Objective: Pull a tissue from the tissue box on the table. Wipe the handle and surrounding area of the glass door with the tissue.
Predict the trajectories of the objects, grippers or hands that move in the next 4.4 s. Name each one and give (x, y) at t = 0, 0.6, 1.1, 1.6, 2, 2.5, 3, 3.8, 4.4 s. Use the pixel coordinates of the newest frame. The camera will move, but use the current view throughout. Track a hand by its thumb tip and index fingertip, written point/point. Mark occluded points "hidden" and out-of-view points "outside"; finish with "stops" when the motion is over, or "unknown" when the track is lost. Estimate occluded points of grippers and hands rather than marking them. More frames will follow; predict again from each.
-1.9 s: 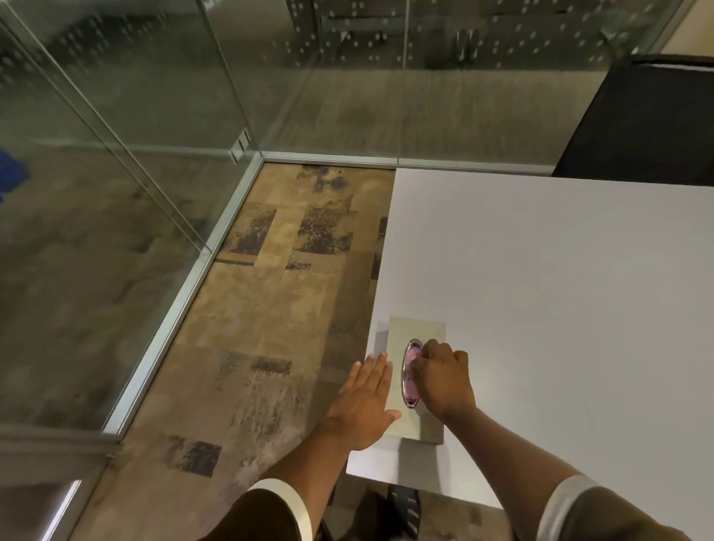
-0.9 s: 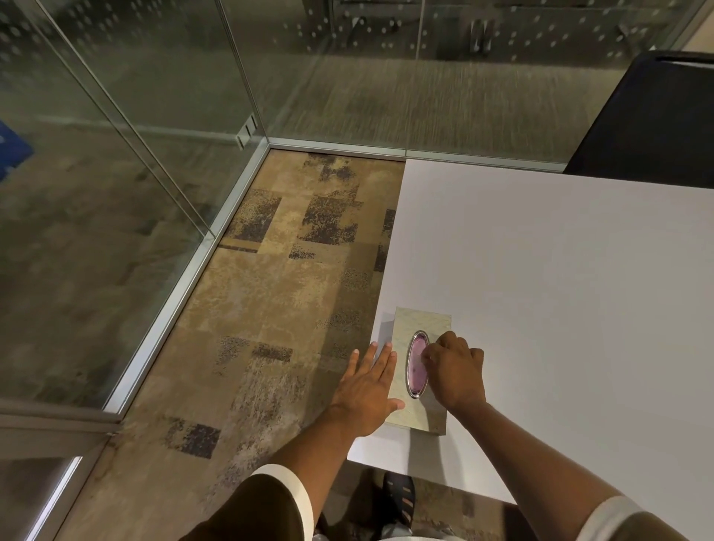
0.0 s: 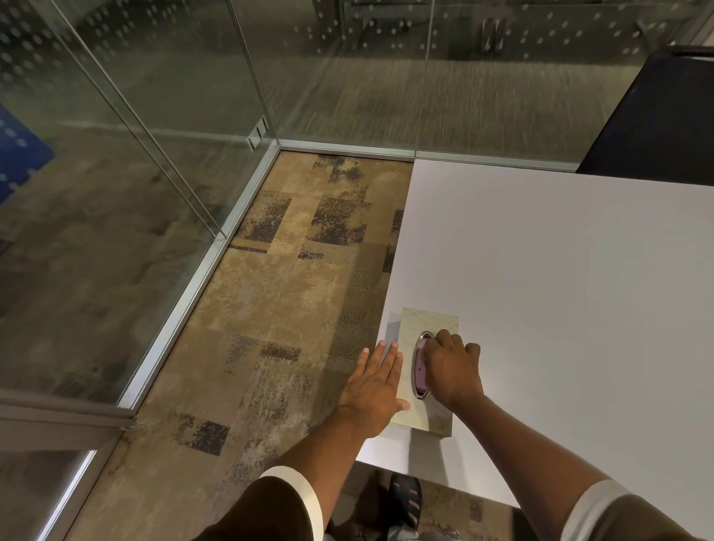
white tissue: hidden (429, 361) (431, 361) (428, 334) (310, 365) (47, 462) outside outside outside
left hand: (408, 399)/(398, 349) (407, 400)/(398, 349) (408, 398)/(406, 355) (402, 388)/(392, 348) (273, 363)/(303, 369) (41, 478)/(34, 474) outside outside unknown
right hand: (429, 366)/(430, 355) (443, 359)/(450, 344) (442, 369)/(431, 365) (441, 328)/(441, 336) (325, 342)/(325, 343) (54, 447)/(22, 452) outside outside outside

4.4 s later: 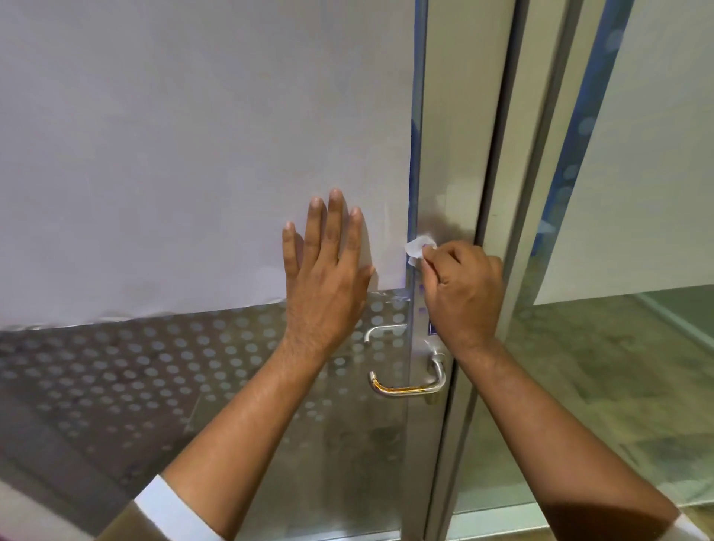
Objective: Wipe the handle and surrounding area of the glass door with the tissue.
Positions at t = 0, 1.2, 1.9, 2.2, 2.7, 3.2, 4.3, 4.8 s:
white tissue: (419, 249) (415, 264) (425, 277) (420, 303) (428, 294) (424, 292) (422, 278) (429, 273)
right hand: (429, 259)/(432, 254) (423, 268)/(426, 263) (432, 279)/(434, 278) (429, 302)/(431, 301) (434, 293)/(436, 292) (429, 294)/(432, 293) (432, 272)/(434, 270) (438, 271)/(439, 269)

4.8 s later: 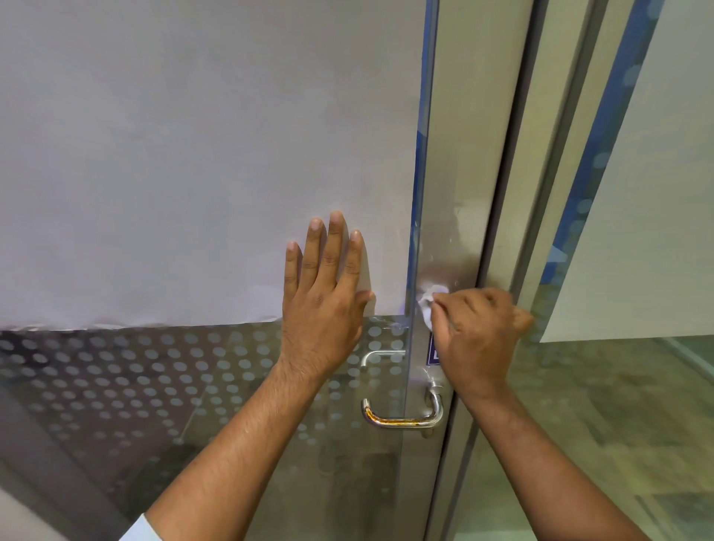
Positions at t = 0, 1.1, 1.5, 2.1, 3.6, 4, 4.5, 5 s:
white tissue: (430, 302) (416, 347) (408, 362) (419, 362) (438, 422) (427, 419) (415, 415) (409, 426)
left hand: (363, 283)/(341, 229) (363, 281)/(342, 230) (362, 281)/(341, 230) (363, 283)/(341, 230) (364, 285)/(341, 231) (364, 285)/(343, 231) (358, 299)/(337, 246) (322, 345)/(300, 294)
right hand: (438, 300)/(440, 298) (426, 339)/(426, 345) (419, 360)/(421, 368) (427, 357)/(428, 361) (435, 419)/(429, 416) (429, 426)/(426, 418) (422, 436)/(416, 422) (411, 428)/(408, 422)

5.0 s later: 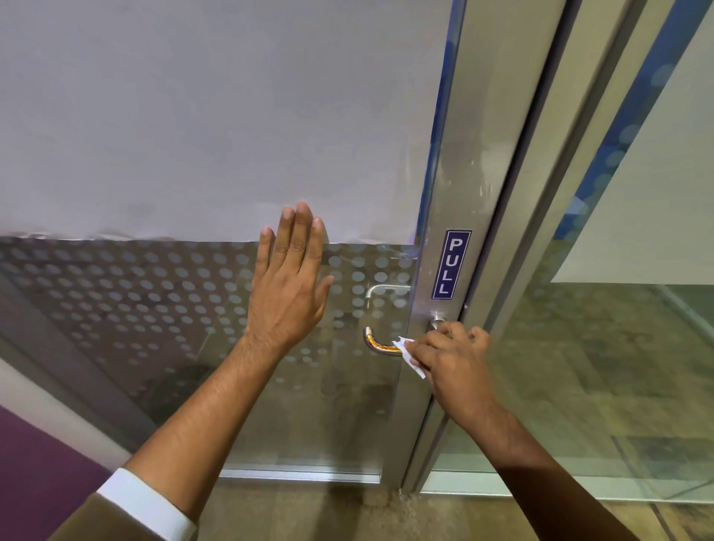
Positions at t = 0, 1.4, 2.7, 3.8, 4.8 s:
white tissue: (408, 354) (366, 341) (357, 333) (391, 351) (361, 326)
left hand: (327, 273)/(307, 216) (305, 276)/(308, 217) stops
right hand: (410, 356)/(407, 350) (373, 347)/(377, 346) (368, 347)/(365, 345) (420, 382)/(400, 346) (376, 346)/(367, 344)

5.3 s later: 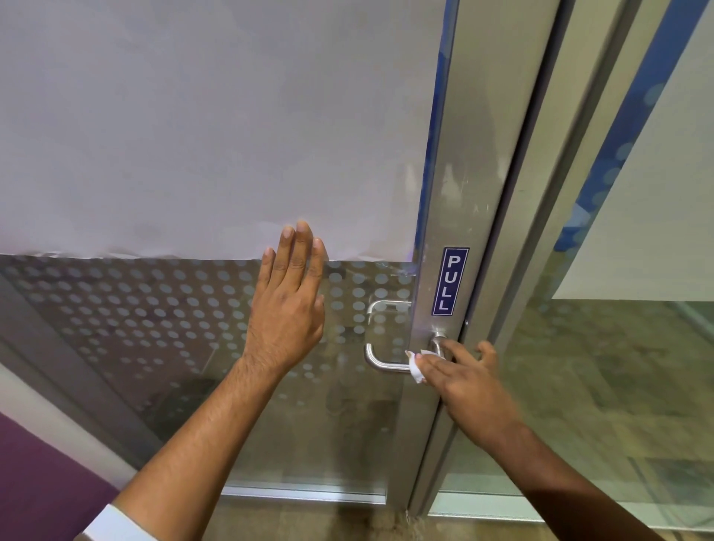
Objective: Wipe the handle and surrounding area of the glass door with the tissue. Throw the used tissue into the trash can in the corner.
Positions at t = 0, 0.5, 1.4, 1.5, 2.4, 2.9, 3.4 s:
white tissue: (417, 365) (432, 359) (403, 380) (387, 379) (150, 506) (59, 536) outside
left hand: (309, 295)/(306, 236) (311, 294)/(307, 236) (304, 429)/(292, 375) (287, 451)/(276, 395) outside outside outside
right hand: (449, 384)/(422, 358) (430, 365)/(433, 356) (408, 372)/(400, 369) (393, 373)/(380, 372) (166, 504)/(155, 507) (60, 531)/(60, 539) (67, 533)/(71, 540)

